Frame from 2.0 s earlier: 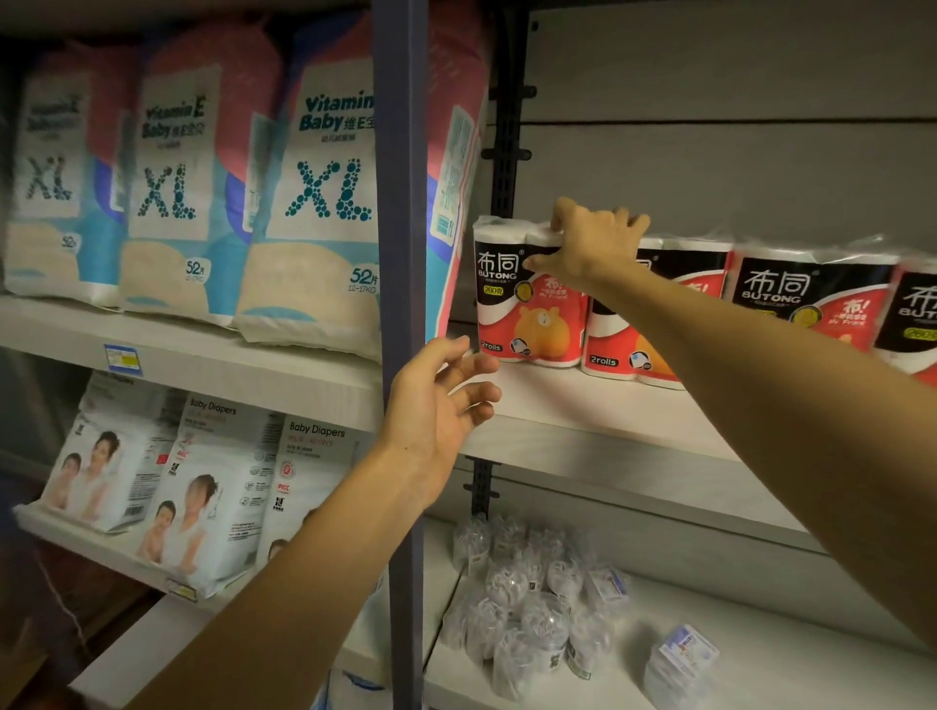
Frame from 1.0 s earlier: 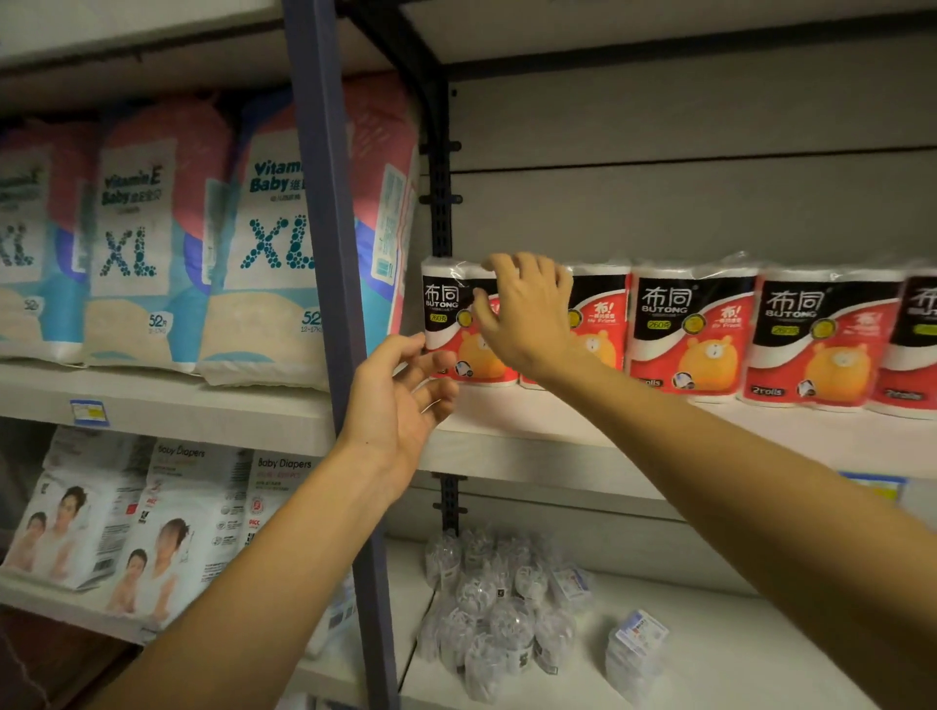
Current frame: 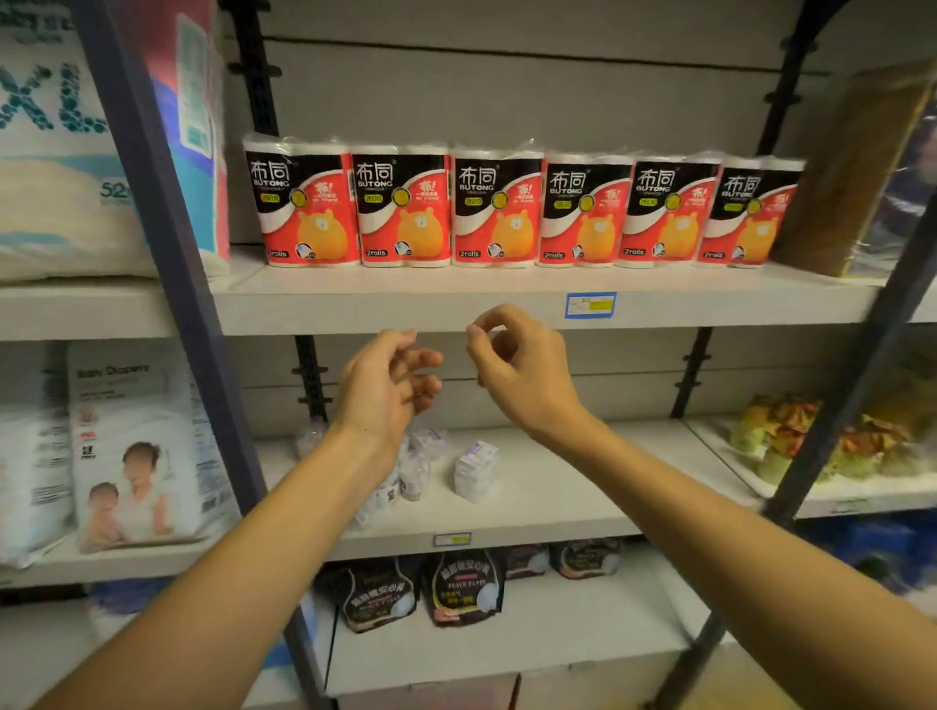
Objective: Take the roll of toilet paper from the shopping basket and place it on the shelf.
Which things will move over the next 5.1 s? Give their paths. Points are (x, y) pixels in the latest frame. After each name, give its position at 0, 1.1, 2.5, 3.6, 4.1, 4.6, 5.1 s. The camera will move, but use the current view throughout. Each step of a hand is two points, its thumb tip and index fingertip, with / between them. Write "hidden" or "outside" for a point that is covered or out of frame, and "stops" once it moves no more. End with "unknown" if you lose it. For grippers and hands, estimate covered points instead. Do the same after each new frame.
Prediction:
red and black toilet paper pack: hidden outside outside outside outside (450, 662) (465, 526)
red and black toilet paper pack: hidden outside outside outside outside outside (332, 580)
left hand: (414, 336)/(419, 347) (428, 650)/(434, 656) outside outside unknown
right hand: (472, 326)/(474, 339) (536, 644)/(535, 650) outside outside outside (452, 697)/(471, 641) (473, 526)/(494, 486)

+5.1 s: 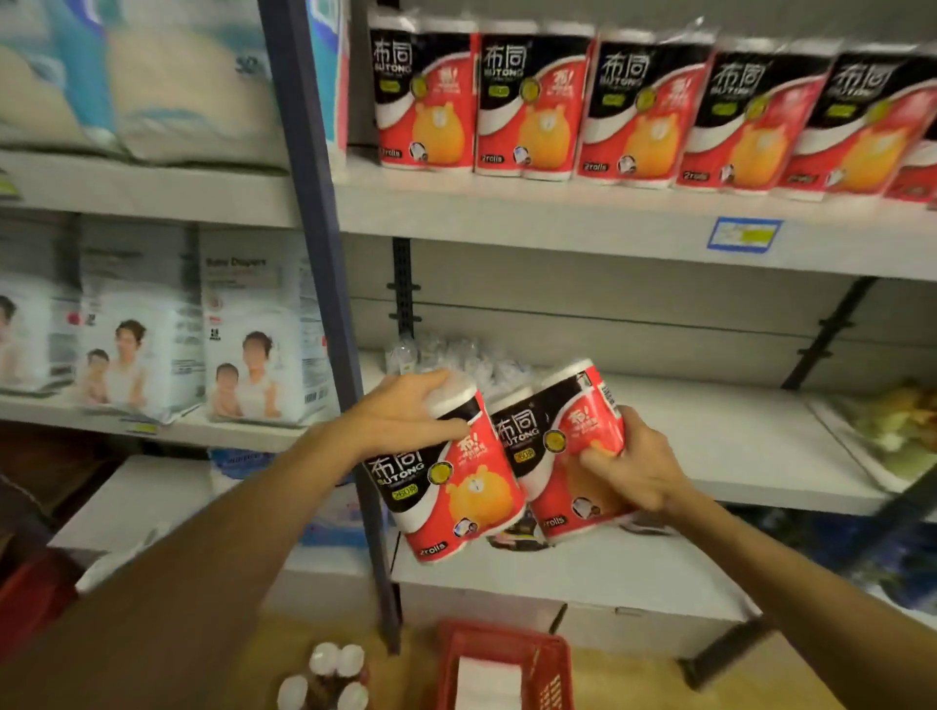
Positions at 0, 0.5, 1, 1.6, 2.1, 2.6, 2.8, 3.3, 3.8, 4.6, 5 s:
red and black toilet paper pack: (564, 451) (762, 312) outside outside outside outside stops
red and black toilet paper pack: (444, 473) (523, 335) (885, 191) outside outside outside outside outside outside (930, 122) outside
left hand: (468, 426)/(458, 382) (574, 275)/(561, 228) (843, 119)/(826, 120) outside outside outside outside outside/(920, 20) (895, 99)/(875, 93) (845, 131)/(835, 127) (803, 179)/(788, 170)
right hand: (572, 453)/(593, 420) (761, 299)/(788, 280) outside outside outside outside outside outside outside (922, 125)/outside (879, 137)/(870, 136)

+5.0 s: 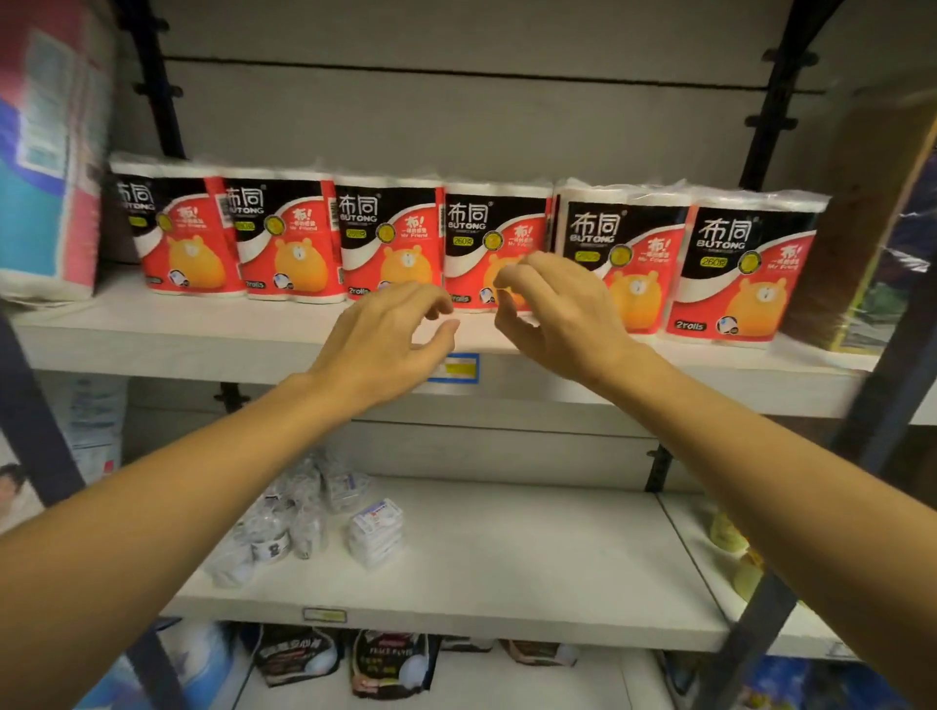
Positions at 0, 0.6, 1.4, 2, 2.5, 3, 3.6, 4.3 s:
left hand: (453, 321)/(446, 312) (205, 630)/(204, 633) outside outside outside outside outside outside
right hand: (509, 284)/(508, 281) (287, 604)/(290, 597) outside outside outside outside outside outside

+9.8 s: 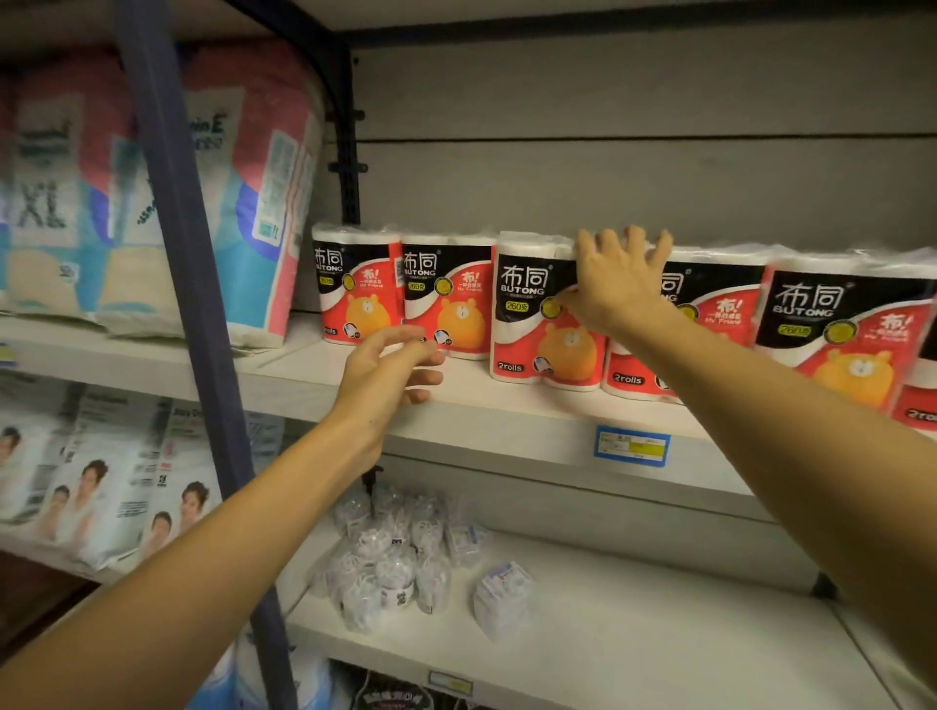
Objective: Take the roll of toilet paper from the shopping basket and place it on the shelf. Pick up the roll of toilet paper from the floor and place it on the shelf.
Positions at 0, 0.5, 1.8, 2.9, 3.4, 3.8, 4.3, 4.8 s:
left hand: (437, 344)/(429, 331) (430, 362)/(435, 355) outside outside unknown
right hand: (551, 297)/(584, 237) (507, 294)/(510, 298) outside outside outside outside outside/(303, 664) outside/(386, 622)

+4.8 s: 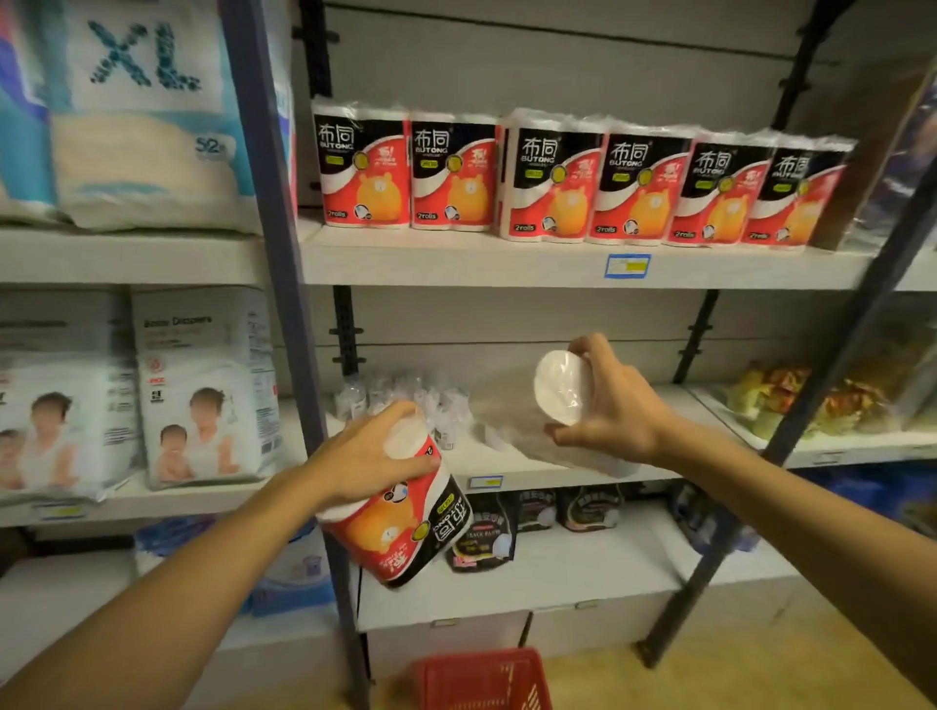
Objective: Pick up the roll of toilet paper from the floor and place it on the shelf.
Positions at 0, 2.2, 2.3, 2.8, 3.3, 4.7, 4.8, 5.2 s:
red and black toilet paper pack: (564, 414) (521, 288) (519, 258) (498, 152) (469, 150) (467, 164) stops
red and black toilet paper pack: (398, 505) (473, 439) (458, 428) (413, 407) (426, 350) (443, 335) (436, 324) (407, 270)
left hand: (442, 460)/(424, 414) (472, 398)/(467, 373) (492, 390)/(482, 355) (449, 380)/(445, 340) (450, 330)/(441, 297) (399, 348)/(370, 326) (391, 351)/(385, 326) (351, 284)/(373, 300)
right hand: (546, 434)/(564, 358) (520, 232)/(525, 255) (525, 205)/(529, 222) (512, 122)/(544, 121) (478, 131)/(489, 96) (531, 132)/(536, 105) (535, 131)/(540, 105) (549, 129)/(551, 101)

